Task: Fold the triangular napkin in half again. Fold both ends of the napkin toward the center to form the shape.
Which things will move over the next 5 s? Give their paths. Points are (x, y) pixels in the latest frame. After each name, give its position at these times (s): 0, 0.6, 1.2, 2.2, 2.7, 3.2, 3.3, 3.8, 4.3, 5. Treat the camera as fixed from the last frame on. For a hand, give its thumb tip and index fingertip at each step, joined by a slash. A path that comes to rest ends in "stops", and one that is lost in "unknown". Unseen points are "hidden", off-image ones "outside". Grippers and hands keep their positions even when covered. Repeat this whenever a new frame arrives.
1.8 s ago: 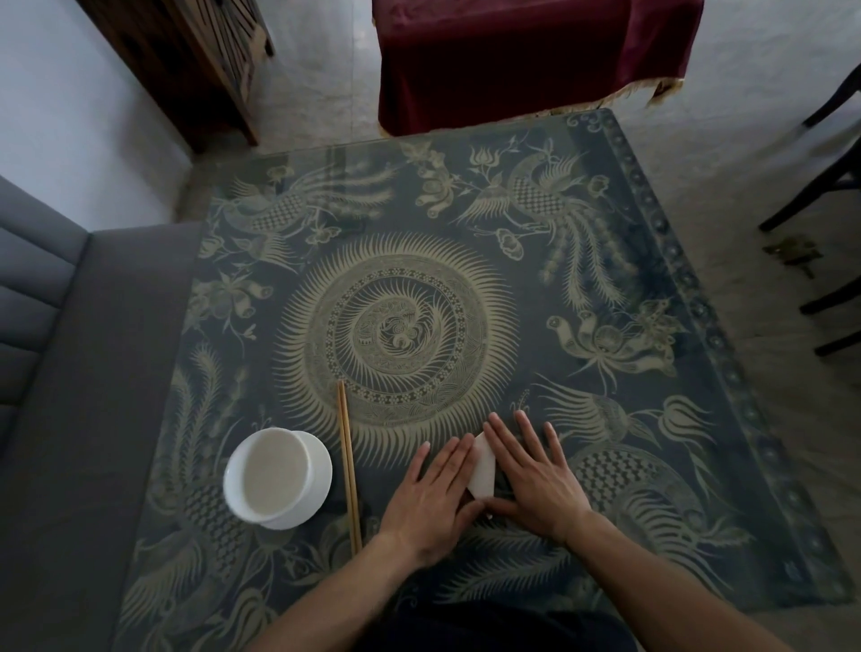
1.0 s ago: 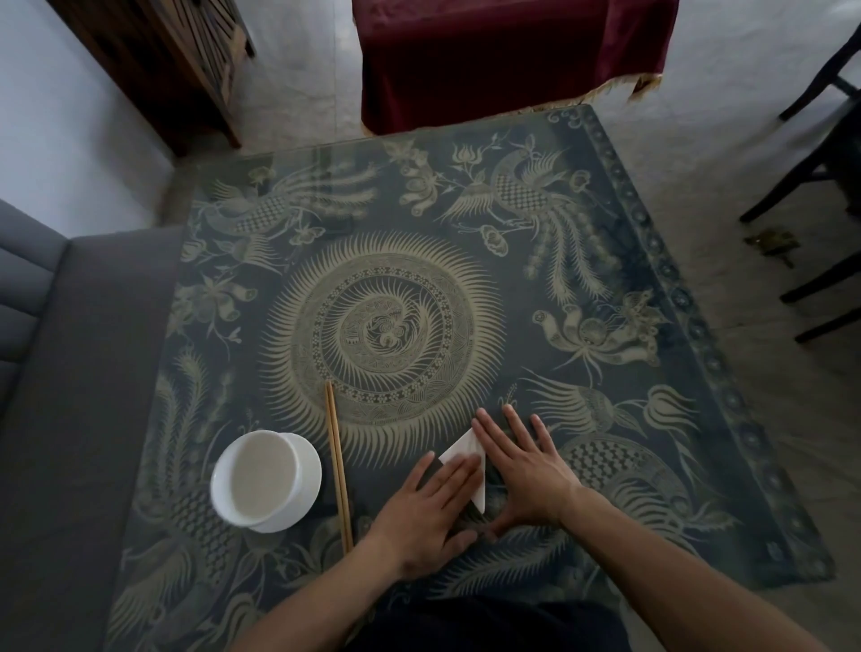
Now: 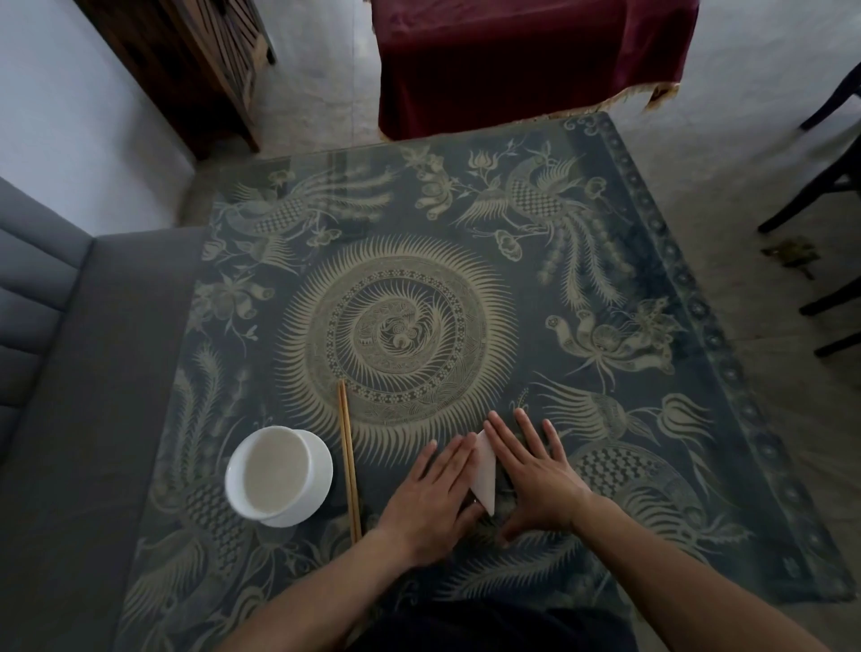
white folded napkin: (482, 469) (482, 469) (482, 469) (480, 459) (482, 471) (485, 471) (482, 471) (479, 475) (481, 486) (480, 489)
left hand: (477, 502)/(471, 445) (458, 514)/(454, 462) (458, 508)/(456, 462) (471, 457)/(461, 457) (469, 464)/(464, 453) (472, 458)/(466, 450) (469, 456)/(465, 450) (462, 455)/(464, 451) (457, 464)/(464, 464) (471, 470)/(463, 468)
right hand: (495, 547)/(491, 423) (485, 541)/(482, 429) (510, 580)/(491, 522) (480, 466)/(495, 439) (491, 466)/(500, 463) (489, 463)/(500, 458) (493, 465)/(501, 459) (494, 469)/(507, 467) (499, 480)/(498, 474) (487, 494)/(496, 478)

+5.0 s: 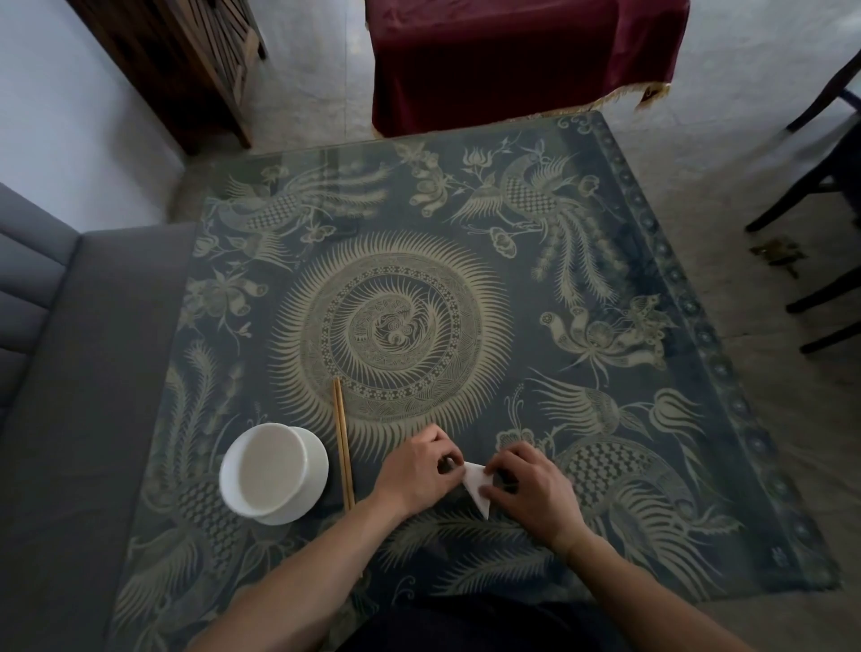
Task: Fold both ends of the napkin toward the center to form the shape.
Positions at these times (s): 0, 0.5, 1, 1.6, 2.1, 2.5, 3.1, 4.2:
left hand: (467, 465)/(459, 463) (464, 487)/(457, 466) (470, 534)/(474, 475) (449, 514)/(452, 466) (458, 542)/(474, 486) (460, 547)/(480, 494) (482, 523)/(485, 472) (467, 520)/(477, 468)
right hand: (483, 489)/(492, 473) (493, 512)/(489, 477) (502, 550)/(487, 489) (516, 556)/(487, 499) (524, 562)/(480, 519) (541, 529)/(493, 472) (541, 533)/(494, 473) (549, 537)/(497, 473)

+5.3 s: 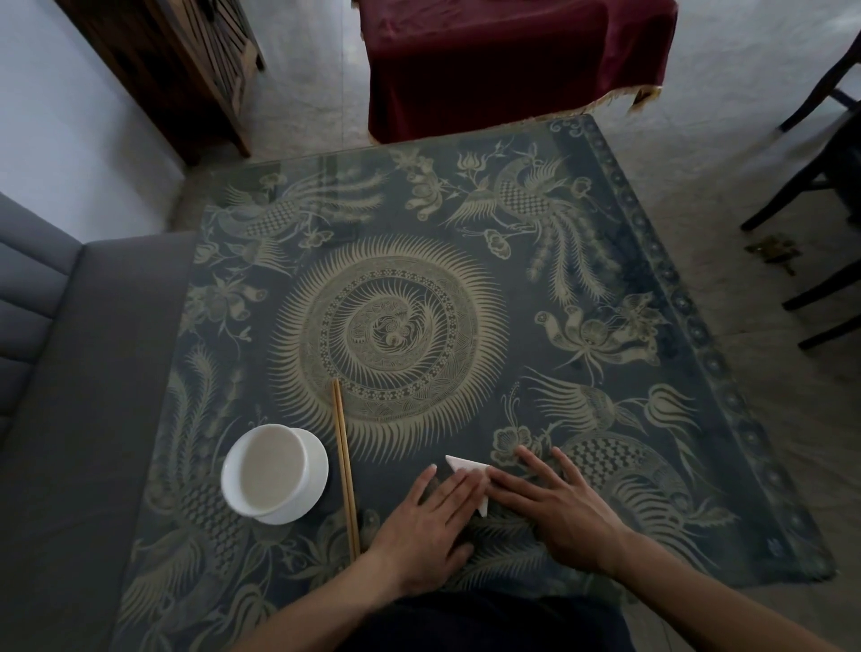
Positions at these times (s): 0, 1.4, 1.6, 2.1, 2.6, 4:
white folded napkin: (474, 476) (475, 475) (474, 462) (440, 443) (391, 448) (380, 449)
left hand: (466, 549)/(474, 487) (469, 461)/(465, 444) (467, 463)/(463, 448) (436, 450)/(434, 447) (384, 452)/(382, 453) (371, 446)/(366, 458)
right hand: (547, 529)/(488, 477) (481, 468)/(483, 466) (479, 464)/(481, 459) (452, 446)/(454, 443) (405, 444)/(403, 444) (402, 439)/(405, 444)

